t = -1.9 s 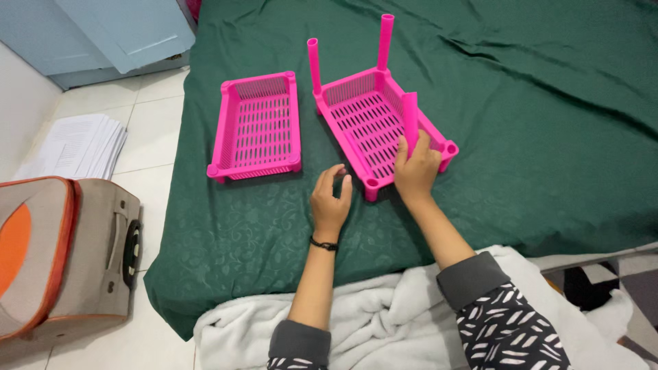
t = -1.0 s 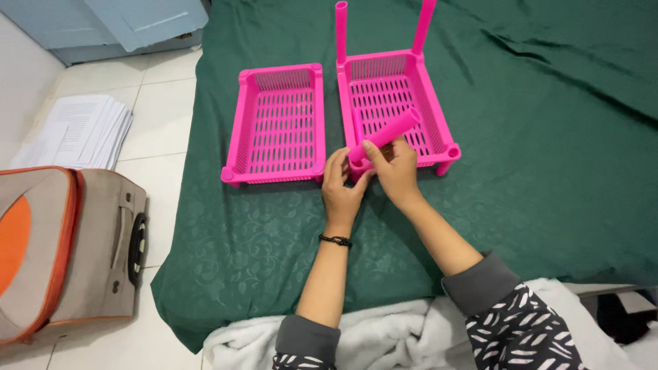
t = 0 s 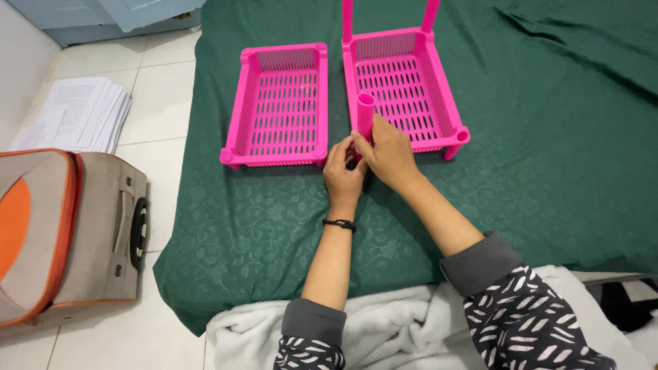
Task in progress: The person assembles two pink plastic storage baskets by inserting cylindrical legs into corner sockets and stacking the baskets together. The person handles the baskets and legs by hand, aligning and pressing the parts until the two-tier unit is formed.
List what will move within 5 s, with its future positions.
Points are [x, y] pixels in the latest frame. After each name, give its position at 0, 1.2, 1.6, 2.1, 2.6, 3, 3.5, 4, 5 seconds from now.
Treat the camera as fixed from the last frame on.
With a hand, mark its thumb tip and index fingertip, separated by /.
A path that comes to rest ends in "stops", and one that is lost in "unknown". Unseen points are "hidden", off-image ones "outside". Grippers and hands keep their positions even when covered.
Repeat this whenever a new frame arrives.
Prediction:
pink plastic basket with open corner sockets: [397, 98] [399, 96] [397, 95] [400, 86] [400, 84] [397, 92] [399, 97] [434, 92] [429, 112]
pink cylindrical leg: [365, 123] [361, 124] [364, 125] [364, 125] [364, 125] [361, 125] [357, 123] [361, 94] [340, 64]
pink cylindrical leg: hidden hidden hidden hidden [366, 98] [418, 73] [495, 128] [499, 139] [420, 154]
left hand: [370, 154]/[353, 137] [369, 155]/[354, 138] [375, 153]/[356, 137] [375, 151]/[353, 134] [376, 153]/[354, 135] [374, 154]/[352, 136] [366, 153]/[350, 144] [364, 129]/[360, 120] [358, 158]/[357, 149]
right hand: [355, 135]/[368, 130] [354, 142]/[371, 141] [394, 120]/[395, 117] [371, 125]/[384, 121] [371, 131]/[381, 126] [404, 99]/[413, 98] [489, 134]/[476, 137] [482, 146]/[475, 149] [404, 166]/[401, 161]

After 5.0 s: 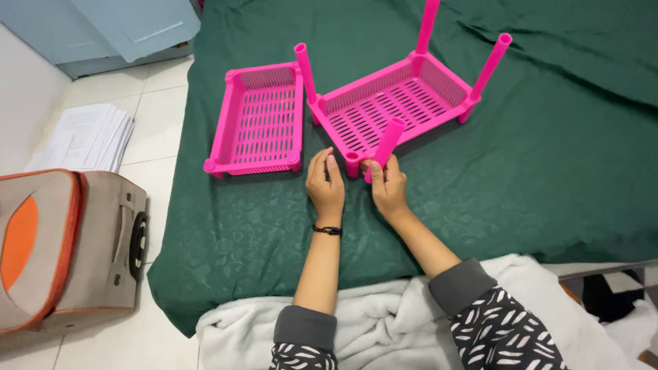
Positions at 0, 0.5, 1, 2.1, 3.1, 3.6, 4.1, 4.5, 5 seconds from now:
pink plastic basket with open corner sockets: [391, 111] [386, 105] [383, 100] [383, 101] [388, 105] stops
pink cylindrical leg: [385, 149] [413, 124] [390, 119] [373, 126] [353, 121] [346, 130] stops
left hand: [330, 157]/[329, 149] [351, 162]/[335, 152] [354, 156]/[332, 140] [351, 157]/[333, 139] [349, 159]/[332, 143] [349, 161]/[333, 144] [350, 160]/[332, 145] [347, 162]/[332, 146] [345, 162]/[330, 145]
right hand: [373, 162]/[371, 158] [394, 140]/[399, 141] [365, 126]/[374, 123] [356, 137]/[361, 127] [341, 141]/[353, 128] [338, 145]/[351, 131] [335, 147]/[347, 131] [335, 148]/[343, 128] [334, 148]/[346, 136]

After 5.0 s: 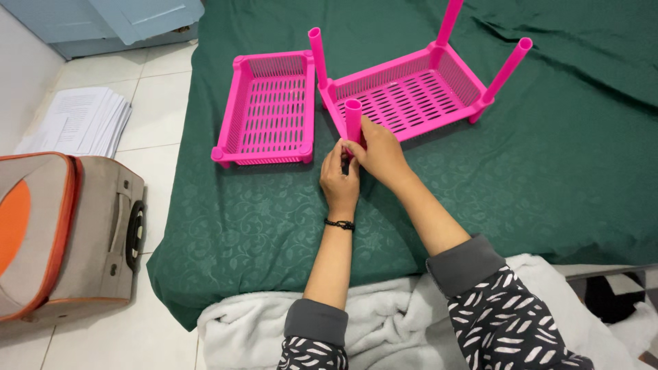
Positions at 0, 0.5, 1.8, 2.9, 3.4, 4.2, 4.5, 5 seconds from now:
pink plastic basket with open corner sockets: [403, 100] [400, 100] [413, 127] [392, 123] [407, 128] [407, 161] [426, 181] [426, 181]
pink plastic basket with capped corners: [269, 110] [269, 110] [269, 110] [273, 112] [253, 126] [229, 66] [362, 46] [432, 90]
pink cylindrical leg: [319, 57] [319, 57] [324, 60] [319, 72] stops
pink cylindrical leg: [354, 125] [354, 123] [324, 132] [335, 142] [335, 142] [335, 142] hidden hidden
left hand: [355, 157]/[341, 140] [357, 153]/[342, 139] [336, 161]/[327, 153] [278, 168]/[264, 152] [257, 177]/[243, 172] [233, 166]/[204, 165] [350, 136]/[329, 122] [404, 163]/[395, 146]
right hand: [346, 143]/[358, 131] [407, 131]/[414, 126] [493, 139]/[490, 130] [388, 163]/[402, 140] [391, 167]/[396, 153] [389, 183]/[393, 168] [443, 157]/[446, 141] [527, 102]/[509, 99]

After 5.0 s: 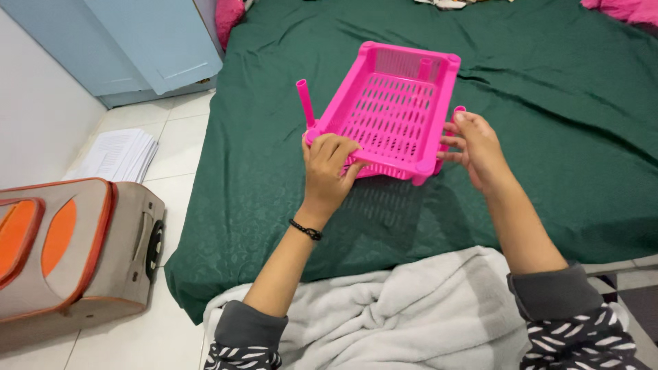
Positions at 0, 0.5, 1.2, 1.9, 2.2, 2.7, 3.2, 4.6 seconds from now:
pink plastic basket with open corner sockets: [382, 173] [382, 173] [375, 164] [360, 182] [363, 186] [362, 187] [364, 185] [358, 175]
pink plastic basket with capped corners: [389, 111] [390, 125] [387, 102] [369, 104] [369, 117] [368, 119] [365, 121] [358, 119]
pink cylindrical leg: hidden hidden [315, 149] [294, 184] [299, 187] stops
left hand: [366, 162]/[357, 148] [347, 164]/[339, 146] [326, 152]/[310, 137] [305, 188]/[294, 169] [307, 188]/[295, 168] [308, 190]/[296, 170] [306, 188]/[294, 169] [419, 144]/[423, 135]
right hand: [460, 116]/[451, 116] [439, 118]/[426, 115] [425, 112]/[414, 113] [382, 127]/[386, 124] [381, 139]/[383, 138] [379, 143]/[382, 141] [406, 157]/[398, 157] [462, 142]/[455, 140]

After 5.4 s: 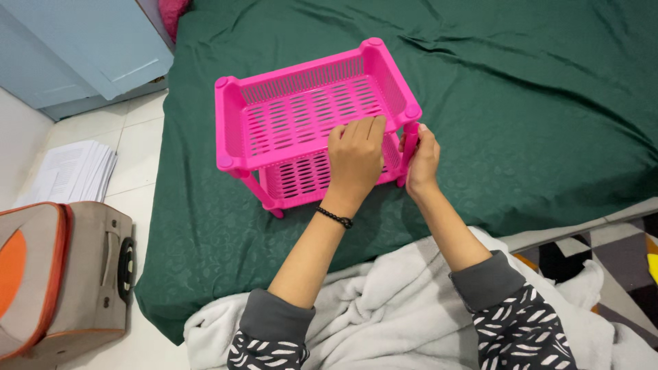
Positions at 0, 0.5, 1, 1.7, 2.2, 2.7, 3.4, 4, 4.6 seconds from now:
pink plastic basket with open corner sockets: [314, 175] [314, 175] [314, 175] [314, 175] [314, 175] [314, 175] [334, 170] [304, 185] [292, 186]
left hand: [377, 138]/[382, 118] [380, 136]/[386, 119] [379, 138]/[386, 118] [380, 139]/[384, 120] [383, 140]/[385, 121] [382, 143]/[384, 123] [293, 171]/[286, 146] [254, 175]/[242, 157] [248, 178]/[230, 167]
right hand: [426, 127]/[408, 133] [426, 126]/[407, 131] [434, 112]/[414, 121] [426, 108]/[415, 113] [427, 113]/[406, 120] [426, 116]/[404, 120] [418, 115]/[427, 104] [348, 145]/[374, 111] [290, 171]/[289, 147]

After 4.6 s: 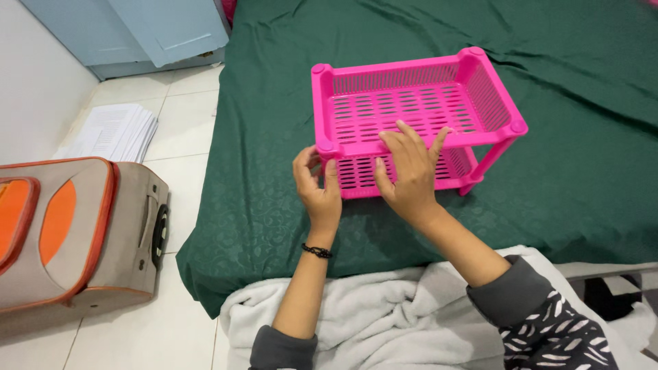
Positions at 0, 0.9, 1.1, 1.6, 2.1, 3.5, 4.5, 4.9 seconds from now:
pink plastic basket with open corner sockets: [396, 173] [395, 167] [395, 167] [395, 167] [395, 167] [383, 165] [373, 163] [365, 162]
pink plastic basket with capped corners: [411, 108] [409, 109] [410, 109] [404, 108] [416, 107] [398, 100] [392, 90] [390, 87]
pink cylindrical leg: hidden hidden hidden hidden hidden [307, 120] [316, 135] [317, 137]
pink cylindrical leg: [325, 170] hidden hidden hidden hidden hidden [405, 178] hidden
left hand: [334, 159]/[317, 146] [329, 162]/[331, 157] [327, 163]/[337, 165] [326, 163]/[333, 166] [322, 153]/[341, 158] [352, 154]/[342, 152] [321, 158]/[321, 152] [312, 127]/[308, 110]
right hand: [378, 159]/[383, 134] [310, 138]/[324, 132] [313, 134]/[329, 140] [312, 135]/[326, 141] [361, 160]/[367, 146] [388, 148]/[379, 136] [405, 146]/[413, 124] [401, 157]/[389, 131]

